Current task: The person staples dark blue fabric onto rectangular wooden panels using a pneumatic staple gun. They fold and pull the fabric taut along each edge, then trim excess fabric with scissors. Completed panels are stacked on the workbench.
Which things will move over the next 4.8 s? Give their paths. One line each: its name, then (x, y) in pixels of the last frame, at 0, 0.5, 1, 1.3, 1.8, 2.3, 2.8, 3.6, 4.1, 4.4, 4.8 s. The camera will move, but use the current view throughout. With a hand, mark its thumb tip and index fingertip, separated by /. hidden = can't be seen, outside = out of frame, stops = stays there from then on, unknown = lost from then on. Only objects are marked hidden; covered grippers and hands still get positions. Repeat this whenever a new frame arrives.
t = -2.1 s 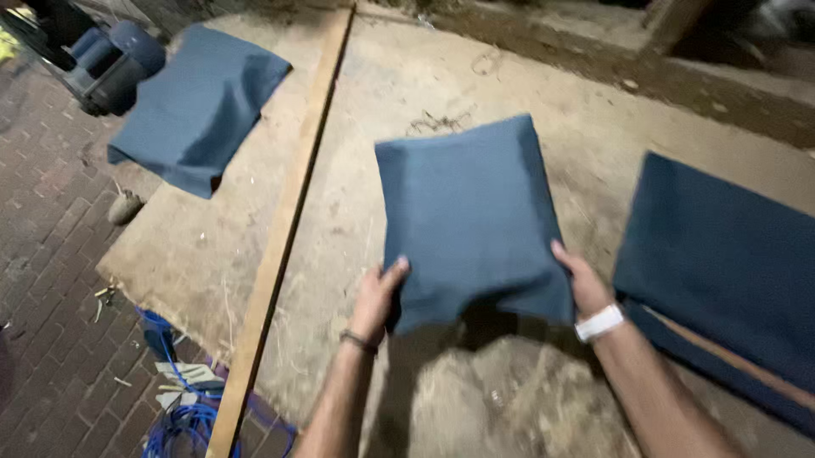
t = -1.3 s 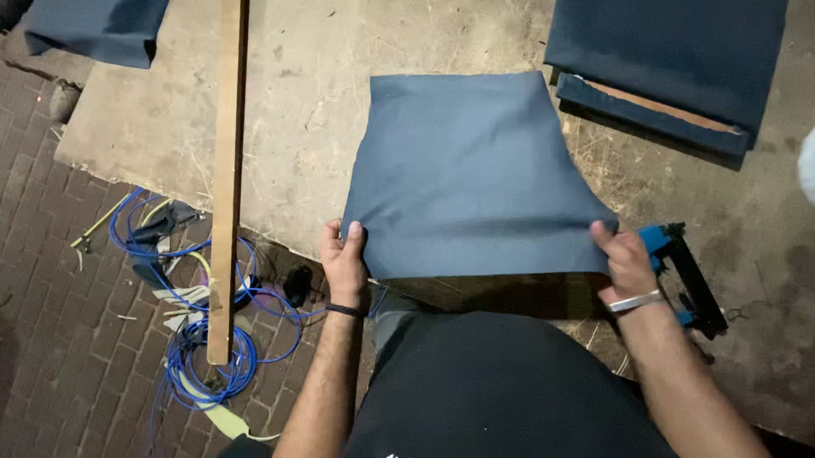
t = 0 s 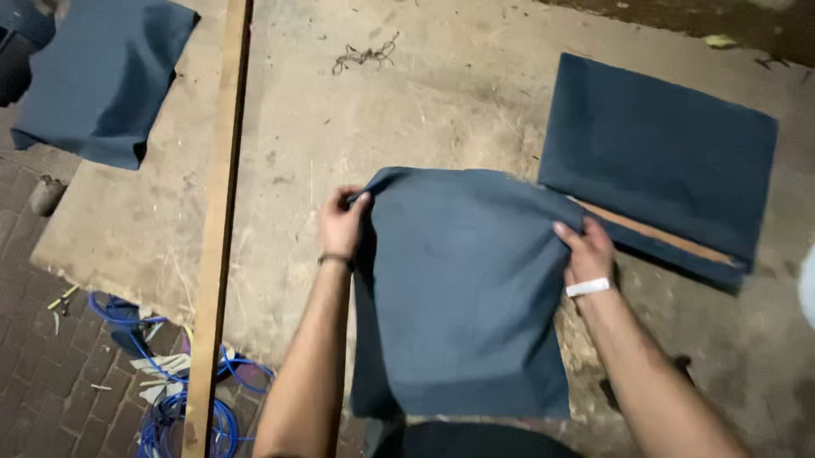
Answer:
dark blue fabric piece with cream backing: (461, 293) (449, 296) (458, 290) (461, 297) (452, 301) (456, 319) (458, 314) (454, 321) (459, 374) (449, 375) (432, 396)
left hand: (368, 197)/(363, 192) (355, 246)/(343, 242) (355, 356)/(340, 352) (341, 364)/(327, 346) (345, 386)/(331, 368) (446, 283)/(431, 245) (449, 262)/(435, 226) (404, 296)/(384, 275) (445, 372)/(455, 360) (438, 402)/(446, 380) (421, 428)/(431, 418)
right hand: (554, 222)/(559, 212) (534, 250)/(558, 246) (531, 360)/(535, 362) (555, 373)/(542, 363) (533, 386)/(556, 369) (544, 239)/(563, 227) (536, 228)/(542, 226) (521, 278)/(511, 277) (599, 332)/(542, 322) (538, 388)/(535, 371) (516, 404)/(521, 417)

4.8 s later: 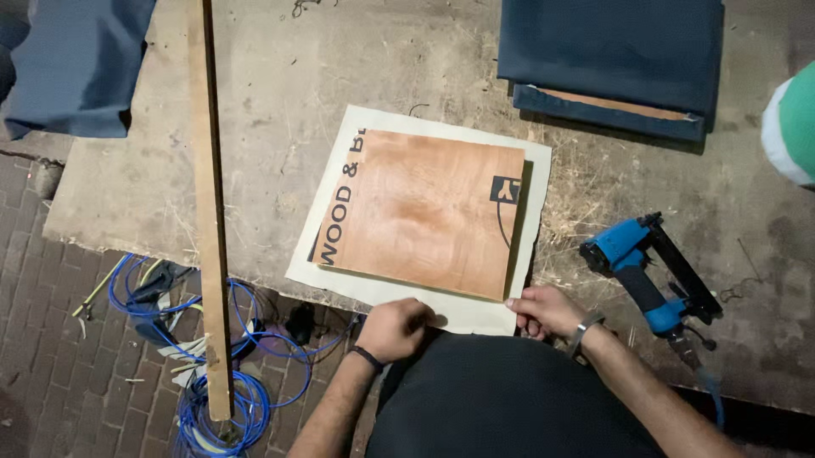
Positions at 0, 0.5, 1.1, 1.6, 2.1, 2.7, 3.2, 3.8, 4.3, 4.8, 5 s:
dark blue fabric piece with cream backing: (430, 305) (426, 310) (426, 310) (426, 310) (426, 310) (410, 312) (337, 182) (344, 178) (343, 183) (347, 169) (347, 173)
plywood panel with black lettering: (423, 214) (425, 218) (425, 204) (427, 220) (429, 220) (413, 224) (403, 210) (416, 231) (431, 225) (439, 217) (439, 220)
left hand: (422, 326)/(429, 317) (330, 257)/(308, 245) (322, 217)/(316, 218) (329, 226)/(322, 223) (331, 228)/(322, 225) (305, 261)/(293, 265) (292, 261)/(272, 255) (317, 255)/(306, 243) (319, 242)/(323, 231) (340, 242)/(333, 219) (341, 244)/(339, 219)
right hand: (511, 303)/(517, 314) (514, 266)/(529, 245) (496, 233)/(509, 208) (493, 257)/(504, 240) (492, 255)/(519, 225) (448, 260)/(445, 228) (298, 256)/(295, 240) (313, 265)/(317, 249) (319, 259)/(335, 252) (430, 240)/(441, 232) (602, 280)/(656, 280)

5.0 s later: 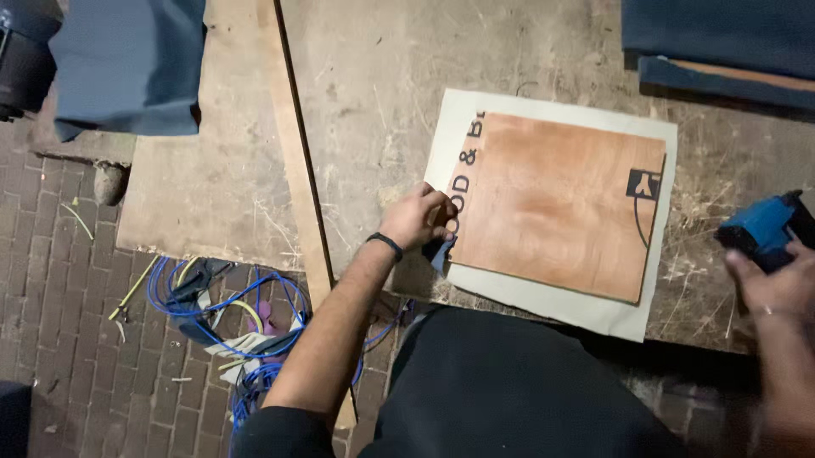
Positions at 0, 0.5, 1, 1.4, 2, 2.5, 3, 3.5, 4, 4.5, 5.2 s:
dark blue fabric piece with cream backing: (446, 159) (453, 159) (448, 153) (446, 153) (441, 171) (562, 123) (558, 124) (574, 96) outside (614, 137) (612, 115)
plywood panel with black lettering: (558, 204) (566, 209) (563, 205) (563, 205) (541, 212) (538, 215) (539, 216) (556, 202) (606, 149) (665, 190) (614, 189)
blue and black pneumatic staple gun: (770, 235) (696, 276) (484, 271) (534, 273) (770, 245) (764, 249) stops
left hand: (447, 237)/(445, 210) (458, 241)/(454, 216) (455, 242)/(454, 217) (454, 239)/(451, 215) (441, 138)/(431, 123) (446, 116)/(446, 98) (456, 108)/(443, 103) (448, 104)/(445, 91) (512, 276)/(518, 260) (645, 78)/(658, 54) outside
right hand: (725, 253)/(790, 250) (657, 292)/(695, 305) (476, 300)/(490, 299) (515, 301)/(532, 283) (720, 251)/(785, 226) (646, 202)/(649, 200) (641, 188)/(655, 180) (684, 137)/(692, 133) (479, 96)/(508, 83) (537, 278)/(553, 253) (749, 40)/(695, 66)

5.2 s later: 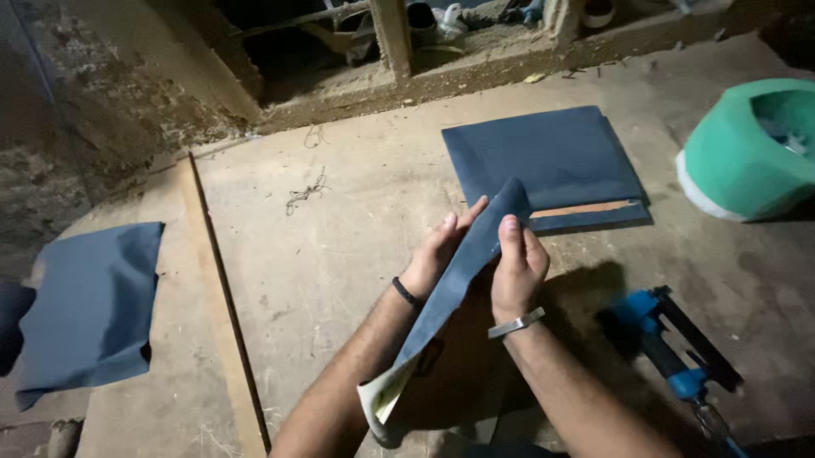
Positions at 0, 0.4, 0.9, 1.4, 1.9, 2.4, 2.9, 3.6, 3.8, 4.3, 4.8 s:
dark blue fabric piece with cream backing: (456, 280) (442, 297) (443, 316) (451, 322) (478, 307) (449, 274) (403, 276) (402, 265) (408, 265) (416, 267) (437, 288)
plywood panel with black lettering: (465, 337) (460, 341) (477, 347) (486, 354) (497, 350) (482, 302) (452, 307) (446, 306) (447, 309) (455, 306) (462, 319)
blue and black pneumatic staple gun: (669, 341) (669, 341) (660, 338) (589, 282) (584, 320) (599, 368) (599, 368) (599, 368) (596, 358) (491, 408) (516, 389)
left hand: (453, 213)/(488, 198) (483, 247)/(476, 194) (482, 270)/(484, 207) (495, 272)/(503, 207) (463, 355)/(458, 276) (400, 429)/(392, 335) (379, 283)/(399, 251) (397, 372)/(373, 320) (402, 383)/(374, 322) (405, 400)/(378, 322) (427, 416)/(399, 319)
right hand: (512, 223)/(496, 239) (509, 219)/(499, 240) (646, 360)/(672, 320) (571, 316)/(575, 295) (577, 344)/(584, 323) (428, 383)/(431, 402) (382, 392)/(410, 404) (464, 361)/(468, 355) (578, 378)/(604, 338) (500, 427)/(506, 401) (519, 399)/(519, 364)

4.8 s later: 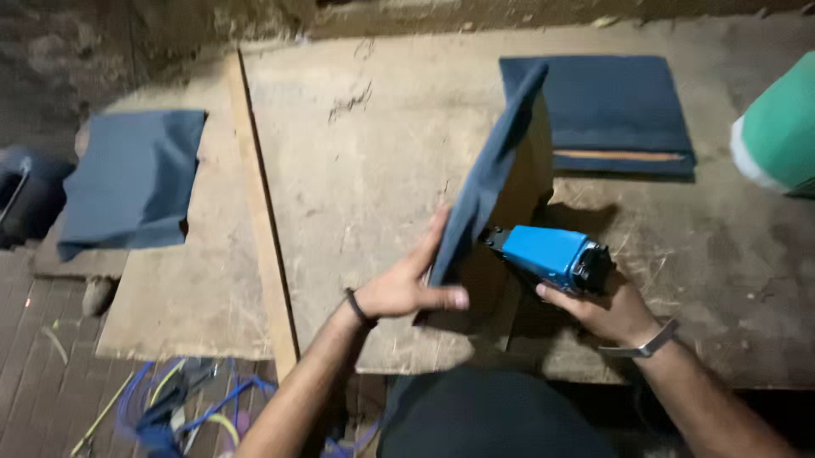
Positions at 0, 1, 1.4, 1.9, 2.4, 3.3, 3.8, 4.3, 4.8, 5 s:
dark blue fabric piece with cream backing: (484, 178) (494, 180) (491, 193) (496, 187) (484, 188) (403, 199) (458, 180) (471, 236) (474, 233) (472, 224)
plywood panel with black lettering: (503, 210) (502, 231) (505, 237) (526, 205) (506, 218) (471, 227) (474, 198) (503, 269) (510, 253) (507, 248)
blue and black pneumatic staple gun: (554, 261) (589, 166) (575, 205) (560, 248) (595, 202) (642, 237) (645, 246) (648, 256) stops
left hand: (459, 290)/(440, 208) (492, 207)/(493, 137) (489, 222)/(492, 136) (471, 185)/(492, 159) (460, 181)/(484, 156) (400, 207)/(402, 181) (381, 277)/(399, 249) (473, 200)/(495, 189) (528, 182)/(532, 154) (503, 153)/(526, 159)
right hand: (544, 292)/(548, 264) (576, 201)/(580, 180) (563, 240)/(568, 221) (548, 281)/(558, 274) (574, 239)/(576, 208) (614, 257)/(633, 224) (565, 208)/(558, 187) (543, 189)/(503, 169) (562, 149)/(542, 139) (563, 160)/(538, 152)

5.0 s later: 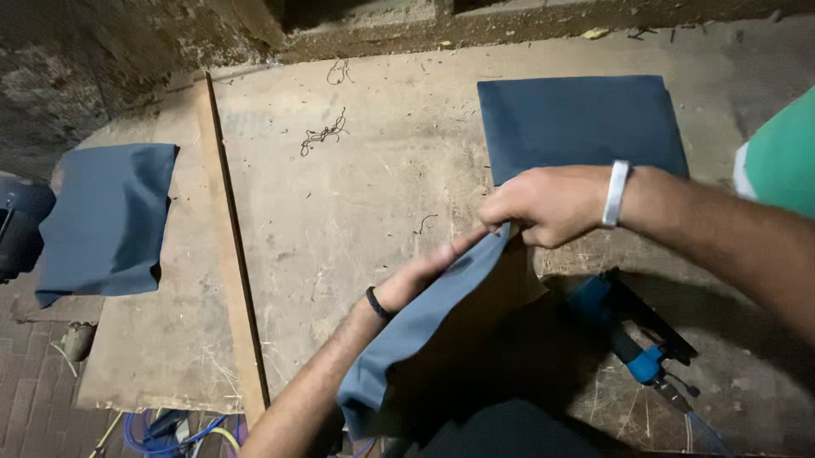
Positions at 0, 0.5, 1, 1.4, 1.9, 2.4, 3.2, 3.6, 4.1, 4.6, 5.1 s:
dark blue fabric piece with cream backing: (420, 318) (413, 323) (393, 317) (394, 318) (389, 321) (379, 295) (352, 302) (355, 296) (352, 279) (354, 275) (350, 280)
plywood panel with black lettering: (458, 350) (445, 353) (434, 348) (433, 358) (432, 359) (411, 356) (386, 369) (397, 356) (397, 337) (392, 335) (385, 322)
blue and black pneumatic staple gun: (627, 324) (627, 324) (618, 325) (567, 308) (526, 285) (576, 340) (525, 373) (525, 373) (566, 340) (472, 342) (328, 384)
left hand: (450, 247)/(487, 233) (459, 246)/(469, 222) (441, 267)/(440, 219) (440, 275)/(442, 217) (437, 289)/(440, 218) (294, 380)/(334, 329) (318, 379)/(316, 339) (315, 350)/(331, 318) (327, 350)/(327, 314) (334, 348)/(327, 308) (326, 364)/(323, 310)
right hand: (525, 243)/(497, 233) (490, 246)/(478, 238) (590, 345)/(626, 306) (561, 335)/(566, 296) (527, 316)/(537, 299) (555, 352)/(565, 305) (317, 360)/(309, 361) (337, 359)/(311, 366) (547, 359)/(585, 310) (493, 377)/(513, 359) (373, 409)/(383, 379)

